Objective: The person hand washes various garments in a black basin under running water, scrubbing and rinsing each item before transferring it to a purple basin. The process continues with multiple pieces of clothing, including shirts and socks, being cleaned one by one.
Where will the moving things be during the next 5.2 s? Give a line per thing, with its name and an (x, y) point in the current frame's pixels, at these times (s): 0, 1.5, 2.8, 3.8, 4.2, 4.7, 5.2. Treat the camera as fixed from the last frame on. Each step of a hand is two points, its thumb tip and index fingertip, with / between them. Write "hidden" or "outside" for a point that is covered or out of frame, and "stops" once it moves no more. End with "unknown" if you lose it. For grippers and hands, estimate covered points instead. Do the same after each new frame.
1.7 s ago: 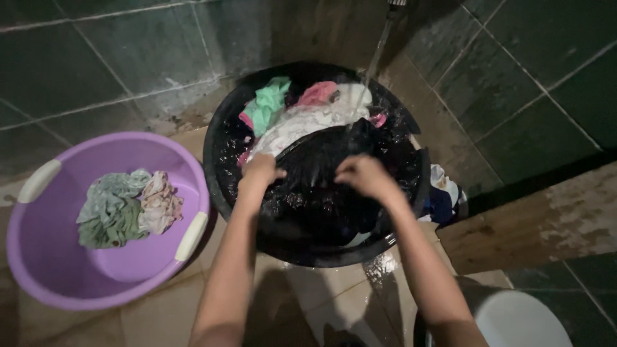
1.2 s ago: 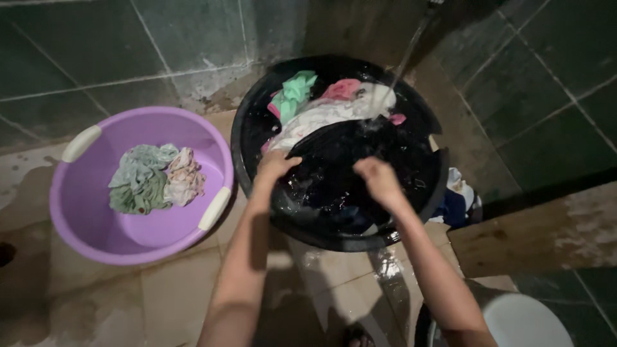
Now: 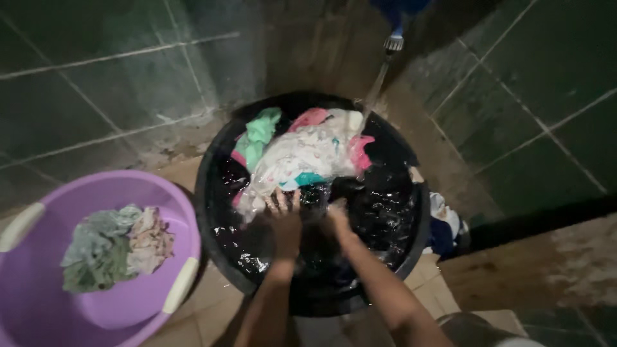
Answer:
plain black garment: (316, 224) (374, 158) (332, 195) (352, 181) (339, 206) (238, 174) (91, 284)
small white garment: (289, 162) (289, 162) (289, 162) (289, 162) (289, 162) (283, 166) (278, 169)
left hand: (296, 208)/(295, 188) (336, 48)/(327, 14) (328, 251)/(287, 202) (315, 156)/(322, 150) (331, 172)/(335, 173) (217, 143)/(217, 124) (66, 261)/(67, 241)

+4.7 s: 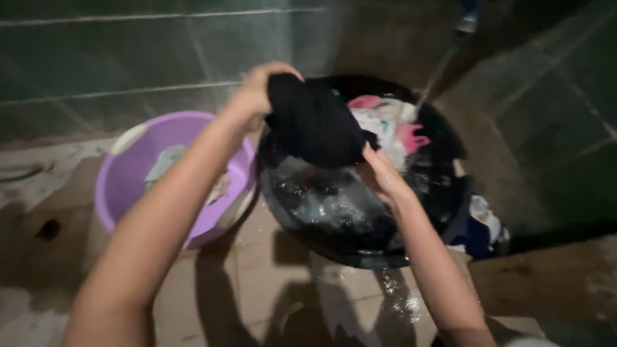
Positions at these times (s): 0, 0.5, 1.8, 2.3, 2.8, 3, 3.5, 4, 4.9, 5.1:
plain black garment: (316, 120) (180, 199) (179, 222) stops
small white garment: (337, 142) (324, 142) (335, 150) (337, 158) (347, 144) (371, 147) (353, 165) (359, 165) (360, 184) (368, 166)
left hand: (295, 99)/(298, 84) (152, 184)/(155, 168) (346, 179)/(339, 162) (340, 189)/(341, 175) (389, 120)/(386, 121) (374, 107)/(376, 107) (346, 134)/(347, 135) (369, 142)/(374, 137) (362, 143)/(352, 141) (361, 136)/(361, 132)
right hand: (362, 144)/(347, 131) (346, 157)/(343, 152) (340, 195)/(342, 164) (347, 197)/(347, 172) (369, 151)/(371, 141) (377, 150)/(374, 144) (370, 209)/(376, 199) (363, 176)/(360, 162) (395, 175)/(389, 172) (360, 176)/(365, 164)

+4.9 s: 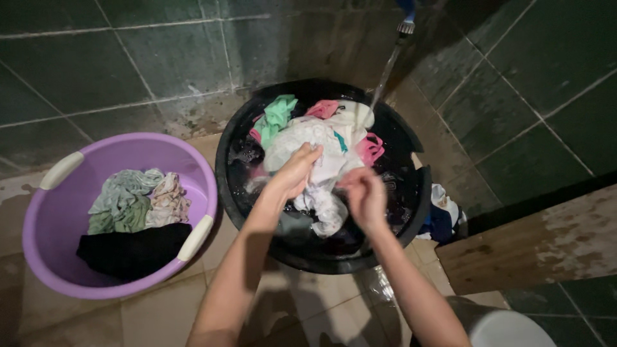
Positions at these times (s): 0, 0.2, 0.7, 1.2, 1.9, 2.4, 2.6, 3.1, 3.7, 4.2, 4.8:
small white garment: (321, 188) (326, 169) (319, 169) (326, 177) (312, 178) (330, 185) (343, 195) (344, 195) (312, 192) (328, 164) (320, 191)
left hand: (322, 145)/(312, 144) (319, 139)/(320, 135) (306, 137)/(309, 128) (286, 147)/(287, 154) (306, 184)/(300, 165) (293, 193)/(306, 163) (289, 207)/(309, 174) (294, 203)/(313, 175) (313, 197)/(314, 190) (287, 159)/(293, 125) (332, 165)/(331, 154)
right hand: (356, 174)/(350, 172) (323, 179)/(326, 166) (307, 192)/(316, 183) (379, 181)/(382, 181) (316, 191)/(324, 172) (365, 204)/(363, 175) (372, 223)/(386, 172) (372, 220)/(389, 171) (310, 198)/(307, 178) (374, 165)/(362, 138) (319, 166)/(329, 143)

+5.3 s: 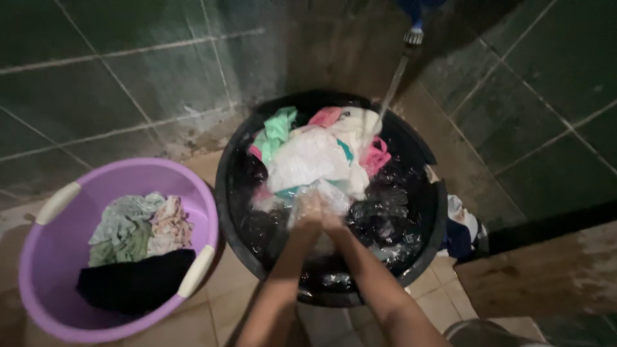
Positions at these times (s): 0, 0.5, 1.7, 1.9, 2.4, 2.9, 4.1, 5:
small white garment: (320, 200) (329, 188) (307, 224) (282, 216) (110, 214) (129, 236) stops
mint green garment with pink trim: (275, 132) (275, 132) (275, 132) (275, 132) (275, 132) (283, 153) (332, 184) (311, 190)
left hand: (321, 225)/(317, 199) (339, 214)/(320, 172) (323, 196)/(330, 205) (290, 211)/(292, 218) (146, 192)/(125, 189) (223, 189)/(208, 177) (321, 202)/(322, 186) (312, 171)/(326, 170)
right hand: (308, 202)/(313, 186) (347, 149)/(343, 140) (296, 220)/(301, 223) (267, 251)/(272, 245) (240, 180)/(252, 138) (310, 191)/(310, 178) (323, 208)/(332, 185) (325, 179)/(332, 162)

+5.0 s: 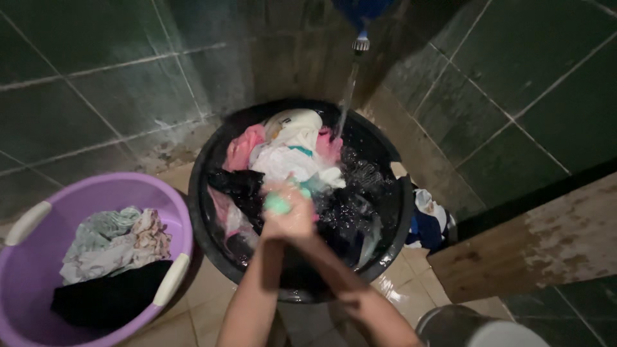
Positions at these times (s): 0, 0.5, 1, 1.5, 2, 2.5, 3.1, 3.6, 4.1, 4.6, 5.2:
mint green garment with pink trim: (281, 200) (303, 198) (300, 202) (288, 199) (300, 179) (313, 199) (293, 211) (290, 199) (303, 200) (297, 193) (266, 205)
left hand: (282, 183)/(296, 180) (298, 180)/(309, 182) (276, 185)/(271, 174) (274, 207)/(268, 198) (294, 159)/(292, 144) (271, 160)/(264, 150) (279, 197)/(269, 192) (294, 205)/(287, 195) (308, 153)/(312, 146) (294, 160)/(311, 164) (282, 177)/(269, 169)
right hand: (292, 189)/(297, 172) (304, 196)/(307, 194) (340, 176)/(342, 175) (291, 212)/(302, 192) (319, 188)/(311, 192) (366, 173)/(365, 169) (310, 212)/(315, 189) (292, 216)/(298, 193) (317, 189)/(307, 189) (304, 171)/(315, 159) (308, 176)/(293, 177)

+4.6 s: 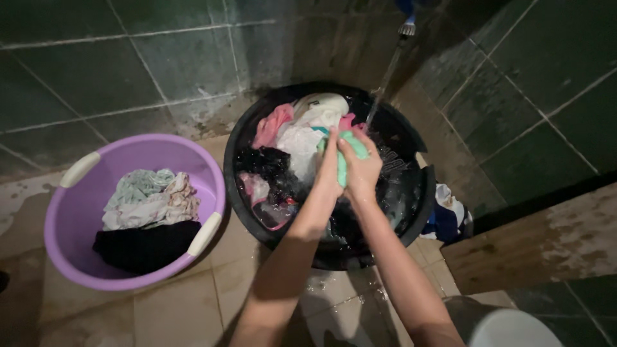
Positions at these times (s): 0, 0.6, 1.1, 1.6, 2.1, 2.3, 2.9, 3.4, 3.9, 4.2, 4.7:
mint green garment with pink trim: (345, 154) (316, 161) (133, 172) (141, 200) stops
black garment with colorful print: (264, 162) (264, 162) (257, 161) (309, 178) (340, 189) (341, 186) (372, 163) (345, 191) (327, 182) (332, 180) (347, 177)
purple plastic basin: (135, 211) (135, 211) (135, 211) (138, 214) (118, 214) (92, 213) (85, 217) stops
left hand: (332, 132)/(345, 139) (319, 146)/(307, 139) (172, 153)/(147, 171) (224, 220)/(216, 203) (197, 234)/(194, 212) (159, 234)/(150, 227) (326, 188)/(318, 161) (309, 169)/(292, 154) (325, 192)/(312, 163) (324, 186)/(314, 161) (305, 158)/(305, 158)
right hand: (342, 142)/(353, 132) (342, 149)/(326, 150) (270, 183)/(274, 158) (324, 152)/(318, 157) (354, 178)/(357, 178) (338, 207)/(350, 198) (399, 96)/(389, 99) (394, 173)/(400, 162) (335, 194)/(346, 168) (346, 167)/(350, 148) (384, 178)/(377, 162)

